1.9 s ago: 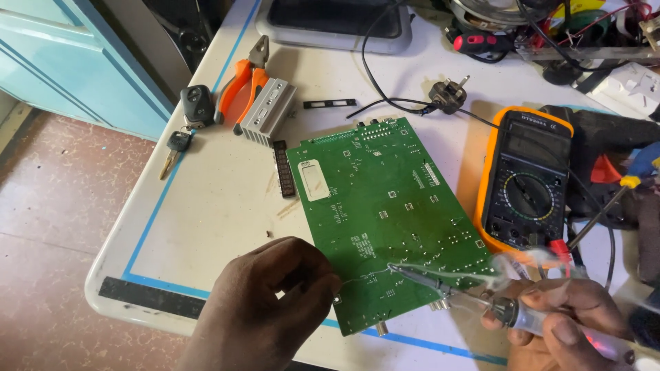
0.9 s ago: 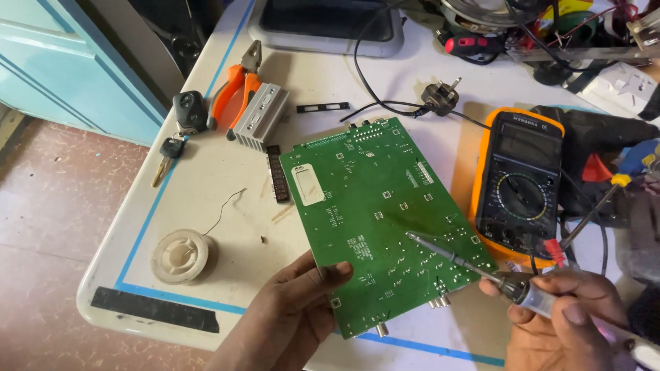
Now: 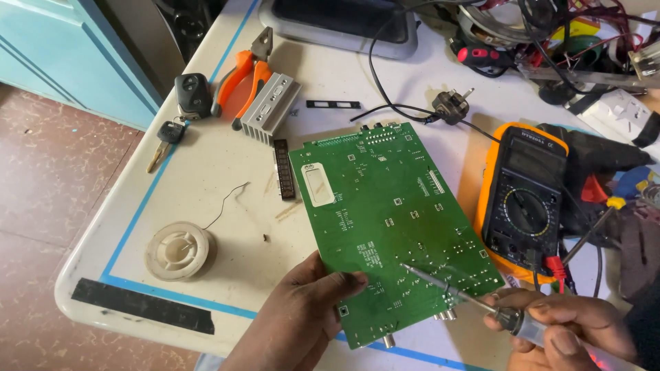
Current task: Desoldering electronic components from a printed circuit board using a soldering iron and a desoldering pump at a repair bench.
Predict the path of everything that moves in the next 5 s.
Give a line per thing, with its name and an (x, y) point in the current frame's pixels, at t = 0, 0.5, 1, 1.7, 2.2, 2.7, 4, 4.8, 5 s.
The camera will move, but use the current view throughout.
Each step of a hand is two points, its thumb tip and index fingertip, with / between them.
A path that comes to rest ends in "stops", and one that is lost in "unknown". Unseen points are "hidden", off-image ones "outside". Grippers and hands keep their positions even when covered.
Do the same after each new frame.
soldering iron: (510, 319) (509, 332) (506, 327) (505, 325) (497, 309) (503, 306) (498, 316) (525, 312) (520, 310)
right hand: (547, 328)/(516, 316) (552, 350)/(538, 327) (550, 337)/(521, 324) (541, 322)/(499, 315) (531, 322)/(516, 325) (544, 317)/(524, 302) (532, 342)/(529, 313) (565, 332)/(550, 309) (555, 323)/(534, 314)

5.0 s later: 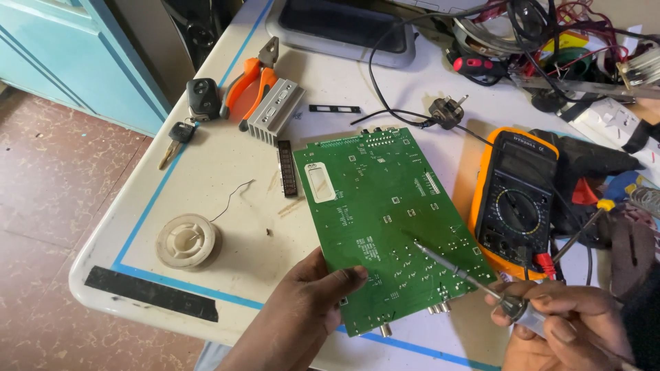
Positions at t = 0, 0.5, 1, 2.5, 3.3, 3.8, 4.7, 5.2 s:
soldering iron: (514, 306) (517, 305) (515, 301) (508, 332) (505, 326) (506, 327) (515, 334) (510, 330)
white spool of solder wire: (188, 241) (188, 241) (197, 247) (353, 241) (353, 242) (354, 243) (354, 248) (355, 250)
left hand: (365, 271)/(381, 244) (359, 276)/(377, 253) (217, 259)/(209, 213) (342, 247)/(344, 267) (347, 252)/(347, 267) (352, 252)/(350, 267) (353, 255)/(350, 270) (356, 254)/(352, 273)
right hand: (546, 318)/(527, 310) (552, 314)/(519, 298) (537, 297)/(493, 296) (536, 326)/(501, 330) (543, 336)/(514, 316) (546, 346)/(527, 317) (543, 324)/(503, 327) (554, 346)/(535, 315)

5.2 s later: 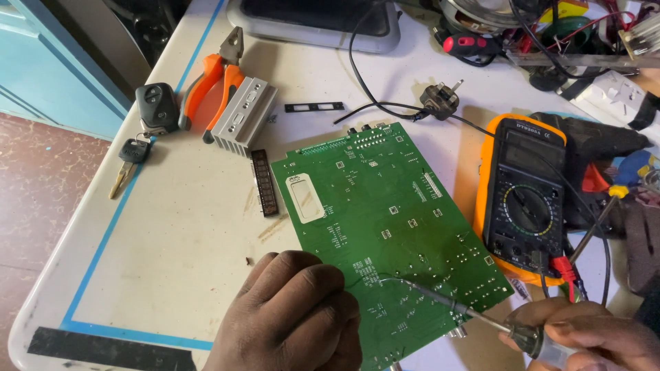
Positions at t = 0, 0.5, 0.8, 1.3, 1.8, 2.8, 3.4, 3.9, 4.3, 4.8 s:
soldering iron: (527, 338) (523, 338) (522, 338) (529, 327) (522, 337) (531, 320) (519, 325) (518, 327) (518, 327) (534, 327)
white spool of solder wire: (351, 283) (354, 287) (356, 289) (359, 285) (361, 283) (369, 281) (375, 273) (377, 272) (378, 271) (379, 284)
left hand: (352, 292)/(349, 312) (359, 296)/(353, 312) (360, 298)/(354, 314) (360, 290)/(352, 301) (357, 287)/(354, 301) (367, 290)/(362, 295) (375, 283)/(366, 298) (378, 287)/(369, 295) (381, 286)/(368, 296) (377, 291)/(370, 298)
right hand: (578, 354)/(554, 320) (551, 325)/(517, 332) (550, 321)/(512, 323) (558, 313)/(513, 319) (552, 323)/(511, 328) (572, 332)/(533, 314) (549, 315)/(505, 326) (547, 318)/(505, 329) (548, 318)/(507, 330) (560, 320)/(518, 318)

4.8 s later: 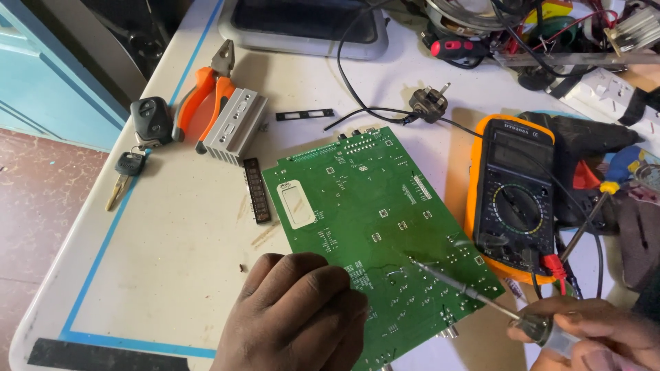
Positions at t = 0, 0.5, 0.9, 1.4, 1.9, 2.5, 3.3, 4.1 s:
soldering iron: (534, 328) (527, 336) (528, 338) (522, 321) (516, 282) (510, 336) (503, 328) (501, 313)
white spool of solder wire: (368, 289) (372, 287) (373, 289) (189, 277) (165, 274) stops
left hand: (364, 295)/(357, 303) (369, 294)/(360, 310) (367, 293)/(362, 312) (213, 250)/(209, 241) (329, 321)/(350, 277) (345, 304)/(354, 263) (341, 288)/(346, 259) (341, 287)/(348, 261)
right hand: (560, 320)/(518, 319) (577, 350)/(549, 320) (577, 352)/(552, 321) (557, 314)/(517, 308) (559, 329)/(532, 269) (543, 336)/(504, 319) (537, 325)/(501, 308) (517, 295)/(482, 313)

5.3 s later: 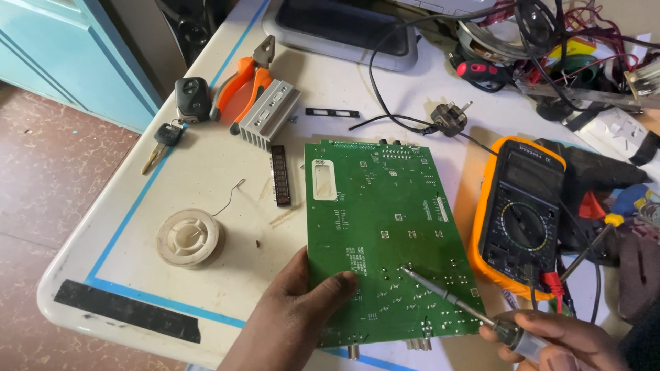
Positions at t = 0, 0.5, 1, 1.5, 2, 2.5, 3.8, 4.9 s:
green printed circuit board: (387, 241) (383, 240) (384, 241) (383, 241) (383, 242) (385, 241) (401, 249) (401, 249)
soldering iron: (507, 333) (501, 339) (510, 346) (506, 344) (503, 347) (531, 348) (514, 349) (511, 345)
white spool of solder wire: (190, 238) (190, 238) (190, 238) (190, 238) (190, 238) (190, 238) (191, 256) (405, 286)
left hand: (350, 272)/(360, 248) (350, 282)/(363, 253) (348, 279)/(363, 256) (351, 278)/(364, 255) (349, 279)/(363, 257) (348, 278)/(364, 257) (235, 235)/(247, 229) (398, 298)/(403, 304)
right hand: (525, 315)/(488, 332) (521, 320)/(480, 333) (538, 345)/(505, 331) (527, 328)/(490, 329) (528, 350)/(502, 331) (564, 350)/(523, 334) (561, 370)/(527, 333) (558, 362)/(523, 325)

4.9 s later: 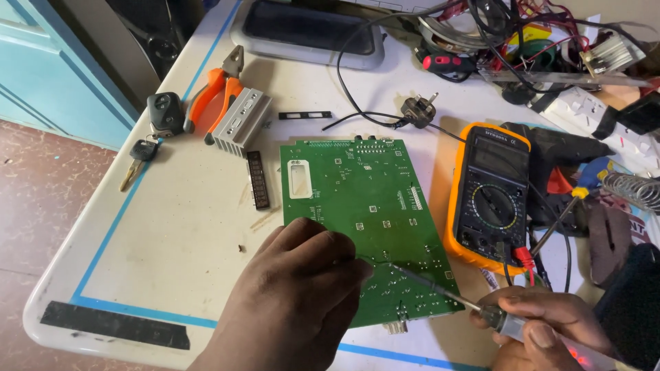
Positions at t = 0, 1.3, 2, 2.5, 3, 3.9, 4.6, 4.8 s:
soldering iron: (493, 316) (492, 318) (500, 323) (498, 324) (496, 323) (510, 319) stops
white spool of solder wire: (373, 264) (376, 264) (377, 270) (380, 270) (382, 269) (403, 263) stops
left hand: (366, 274)/(371, 280) (370, 270)/(373, 280) (373, 273)/(374, 285) (375, 273)/(374, 288) (376, 273)/(370, 293) (389, 276)/(399, 279) (389, 273)/(399, 277) (388, 274)/(400, 274)
right hand: (535, 327)/(503, 297) (534, 329)/(505, 300) (539, 331)/(511, 300) (541, 336)/(509, 306) (540, 333)/(512, 303) (545, 327)/(525, 299) (548, 331)/(520, 306) (547, 332)/(522, 305)

